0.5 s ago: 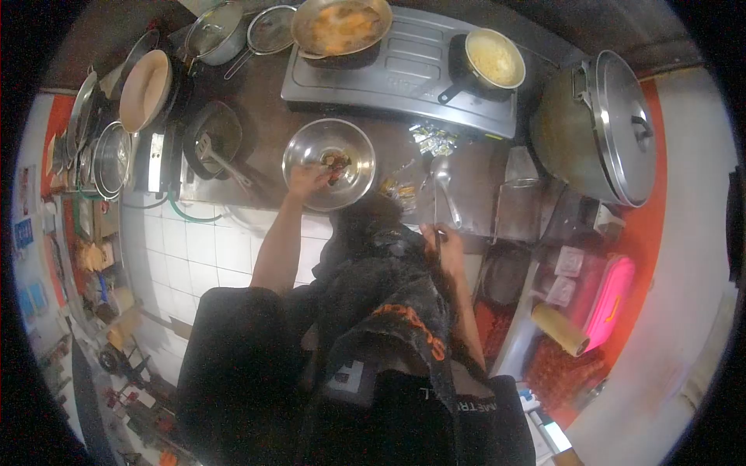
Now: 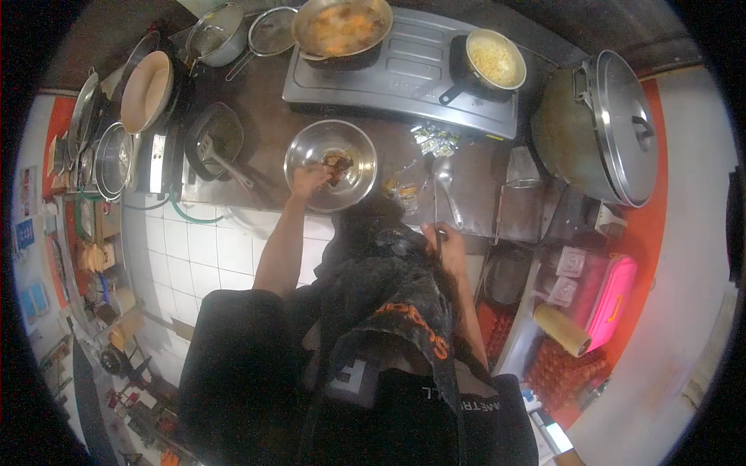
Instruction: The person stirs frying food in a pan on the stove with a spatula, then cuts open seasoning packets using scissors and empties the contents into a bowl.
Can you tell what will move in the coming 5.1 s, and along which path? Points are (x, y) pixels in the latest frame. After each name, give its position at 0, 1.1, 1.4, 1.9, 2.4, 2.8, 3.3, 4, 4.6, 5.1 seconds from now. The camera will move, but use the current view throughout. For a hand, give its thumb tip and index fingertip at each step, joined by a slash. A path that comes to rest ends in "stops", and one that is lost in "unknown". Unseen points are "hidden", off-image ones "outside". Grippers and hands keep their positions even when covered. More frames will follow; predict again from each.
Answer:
dark-handled scissors: (437, 226) (438, 226) (438, 226) (438, 227) (440, 232) (456, 239) (486, 267) (476, 225) (461, 211) (456, 210)
silver foil seasoning packet: (427, 137) (427, 137) (427, 137) (427, 137) (427, 137) (427, 137) (427, 134) (459, 170) (449, 163) (442, 165)
left hand: (324, 170)/(325, 166) (321, 169)/(322, 170) (333, 167)/(335, 169) (327, 161)/(331, 173) (334, 166)/(327, 169) (410, 199)/(399, 177) (428, 141)/(408, 131) (451, 172)/(445, 157) (455, 171)/(436, 151) (445, 172)/(427, 157)
right hand: (424, 226)/(429, 234) (426, 226)/(430, 235) (425, 226)/(429, 235) (425, 228)/(429, 236) (428, 232)/(430, 240) (446, 239)/(445, 249) (480, 265)/(475, 274) (466, 235)/(465, 235) (448, 216)/(452, 218) (443, 217)/(449, 218)

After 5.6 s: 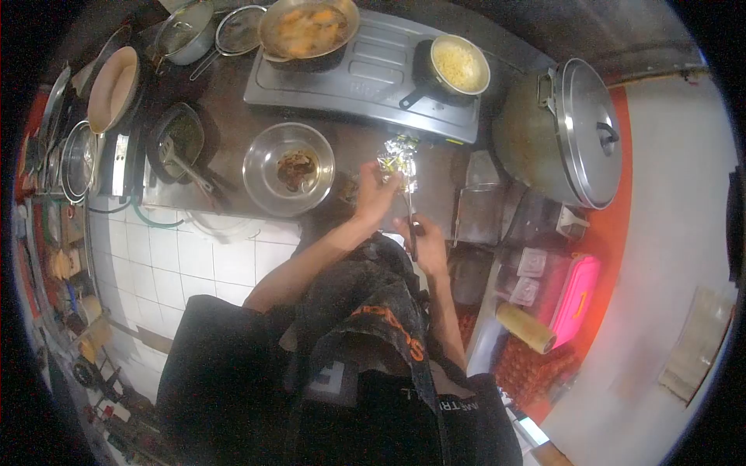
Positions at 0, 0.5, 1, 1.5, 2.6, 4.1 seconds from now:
dark-handled scissors: (410, 216) (409, 215) (411, 211) (408, 214) (410, 232) (437, 261)
left hand: (397, 174)/(382, 164) (389, 167)/(387, 166) (393, 177)/(391, 174) (390, 185)/(389, 177) (276, 172)/(277, 172) (401, 147)/(389, 135)
right hand: (396, 223)/(407, 233) (395, 222)/(404, 229) (397, 215)/(405, 222) (393, 217)/(402, 229) (398, 234)/(403, 243) (426, 260)/(426, 271)

